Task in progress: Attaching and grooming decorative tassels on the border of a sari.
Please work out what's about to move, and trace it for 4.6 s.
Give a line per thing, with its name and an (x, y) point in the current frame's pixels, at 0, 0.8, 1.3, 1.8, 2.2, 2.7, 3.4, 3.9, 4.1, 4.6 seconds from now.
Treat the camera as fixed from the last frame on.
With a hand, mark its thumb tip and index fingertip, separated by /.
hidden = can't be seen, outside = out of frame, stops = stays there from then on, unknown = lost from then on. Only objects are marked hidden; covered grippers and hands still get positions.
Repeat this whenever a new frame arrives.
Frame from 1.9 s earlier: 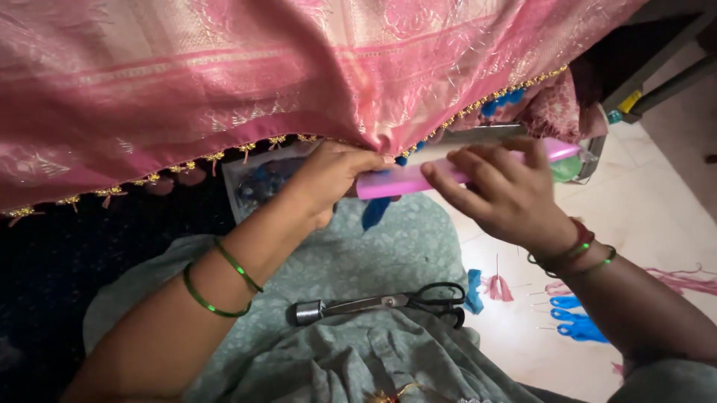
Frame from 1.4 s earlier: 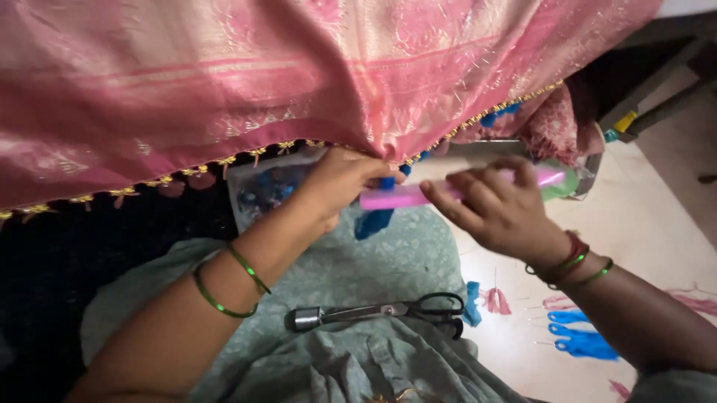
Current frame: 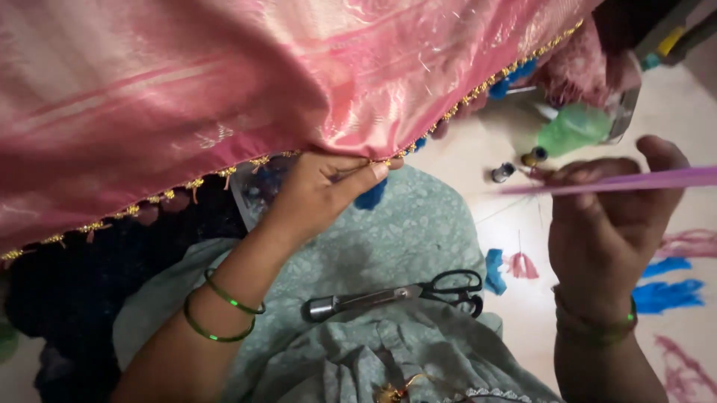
pink plastic comb: (616, 182) (513, 212) (371, 271) (367, 295) stops
blue thread tassel: (371, 194) (384, 197) (364, 178) (368, 206) (368, 195) (354, 194) (392, 188) hidden hidden hidden
pink sari with gold beaded border: (308, 78) (314, 70) (288, 72) (288, 65) (294, 60) (296, 50) (296, 47) (279, 51) (273, 51) (271, 52)
left hand: (380, 169)/(393, 161) (377, 163)/(391, 169) (368, 176)/(379, 181) (369, 201)/(360, 196) (372, 166)/(383, 164) (370, 179)/(360, 168) (377, 157)/(389, 155) (372, 154)/(378, 151) (376, 154)/(377, 148) (382, 155)/(391, 155)
right hand: (570, 190)/(614, 158) (480, 199)/(488, 198) (410, 258)/(395, 240) (370, 169)/(359, 179) (380, 184)/(377, 191) (378, 155)/(365, 168) (399, 179)/(392, 192) outside outside (405, 172)/(390, 166)

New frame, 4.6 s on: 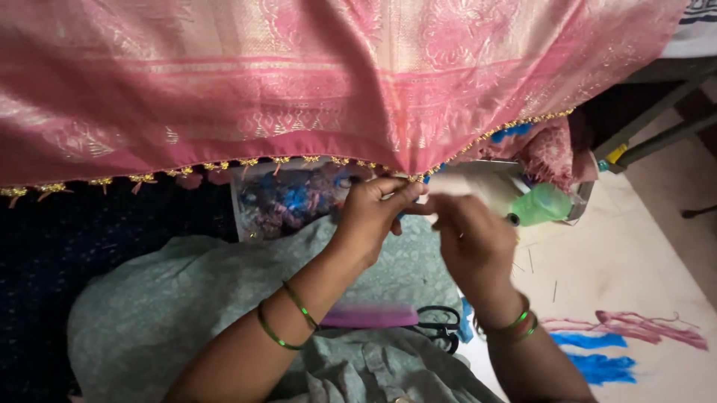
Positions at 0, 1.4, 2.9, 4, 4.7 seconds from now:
blue thread tassel: hidden hidden (405, 198) hidden (387, 221)
pink sari with gold beaded border: (342, 81) (346, 96) (352, 100) (333, 87) (330, 91)
thin silver thread: (429, 217) (396, 221) (395, 230) hidden hidden
left hand: (418, 190)/(423, 191) (402, 200)/(414, 193) (401, 183)/(415, 187) (398, 191)/(402, 185) (402, 190)/(401, 185)
right hand: (447, 208)/(438, 199) (410, 251)/(397, 209) (409, 253)/(421, 218) (397, 180)/(379, 174) (412, 193)/(414, 173)

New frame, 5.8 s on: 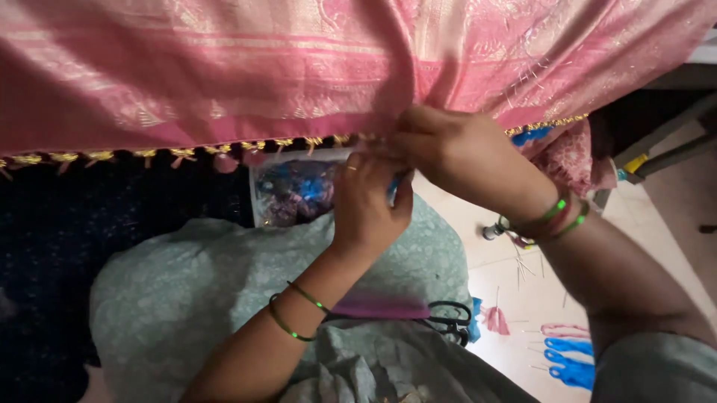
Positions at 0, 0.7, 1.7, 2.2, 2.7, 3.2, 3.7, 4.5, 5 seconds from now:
blue thread tassel: (393, 190) hidden (403, 192) (405, 198) (409, 173) (391, 189) (408, 203) (414, 202) (414, 207)
pink sari with gold beaded border: (350, 69) (350, 68) (363, 73) (363, 77) (362, 76) (368, 78) stops
thin silver thread: hidden hidden (415, 172) (415, 171) (413, 172) (428, 185) (424, 183) (418, 178) (419, 182)
left hand: (407, 177)/(407, 168) (403, 181)/(400, 173) (410, 178)/(404, 173) (412, 172)/(405, 172) (414, 178)/(404, 174) (424, 186)/(419, 179) (414, 185)/(411, 181) (412, 187)/(409, 186) (409, 181)/(407, 175)
right hand: (416, 159)/(397, 151) (435, 189)/(411, 177) (424, 171)/(419, 170) (420, 171)/(421, 174) (420, 172)/(421, 172) (438, 191)/(439, 184) (434, 179)/(432, 161) (430, 179)/(434, 160) (428, 183)/(419, 166)

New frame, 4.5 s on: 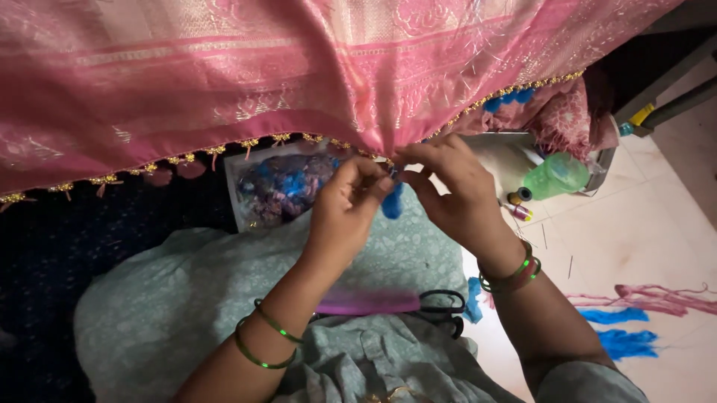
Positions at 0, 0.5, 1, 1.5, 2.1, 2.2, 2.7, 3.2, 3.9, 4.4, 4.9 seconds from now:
blue thread tassel: (392, 198) (392, 203) (392, 207) (388, 194) (386, 191) (382, 191) (392, 198) (392, 198) (384, 204) (379, 209) (387, 199)
pink sari with gold beaded border: (330, 69) (328, 69) (330, 72) (333, 77) (340, 79) (339, 77) (350, 75) (350, 75) (342, 77) (332, 76) (339, 76)
thin silver thread: (394, 172) (396, 177) (397, 181) (394, 178) (404, 175) (405, 178) (403, 178) (396, 177) (405, 185) hidden hidden
left hand: (390, 181)/(387, 181) (384, 177)/(381, 170) (391, 187)/(392, 184) (386, 188)/(386, 186) (397, 199)/(393, 196) (400, 198)/(395, 194) (383, 175)/(405, 157) (382, 175)/(376, 175) (396, 185)/(395, 176) (382, 182)/(382, 177) (383, 184)/(378, 178)
right hand: (406, 172)/(405, 154) (403, 178)/(389, 162) (404, 186)/(405, 173) (404, 183)/(404, 171) (412, 156)/(419, 146) (413, 164)/(423, 157) (413, 187)/(412, 179) (422, 183)/(407, 175) (411, 200)/(412, 191) (402, 182)/(407, 157) (404, 185)/(392, 167)

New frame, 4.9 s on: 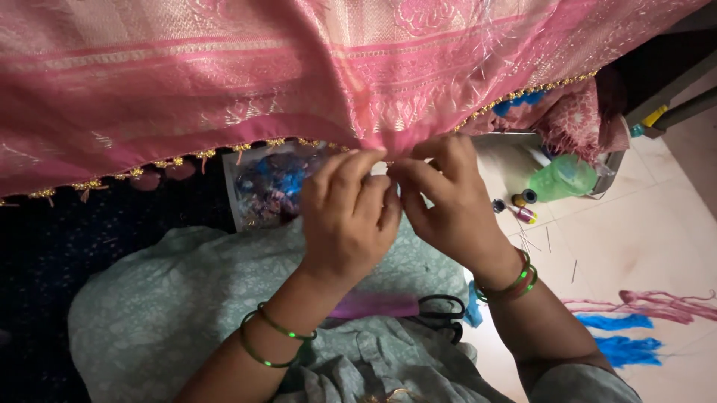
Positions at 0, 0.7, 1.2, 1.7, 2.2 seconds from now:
blue thread tassel: (390, 196) (404, 180) (394, 205) (394, 203) (384, 176)
thin silver thread: hidden (421, 184) (411, 182) (400, 180) hidden
left hand: (387, 181)/(382, 174) (402, 191)/(396, 186) (402, 187)/(398, 182) (378, 172)/(377, 173) (393, 195)/(388, 193)
right hand: (408, 181)/(396, 163) (449, 179)/(456, 167) (424, 184)/(424, 180) (425, 178)/(435, 180) (406, 216)/(404, 213)

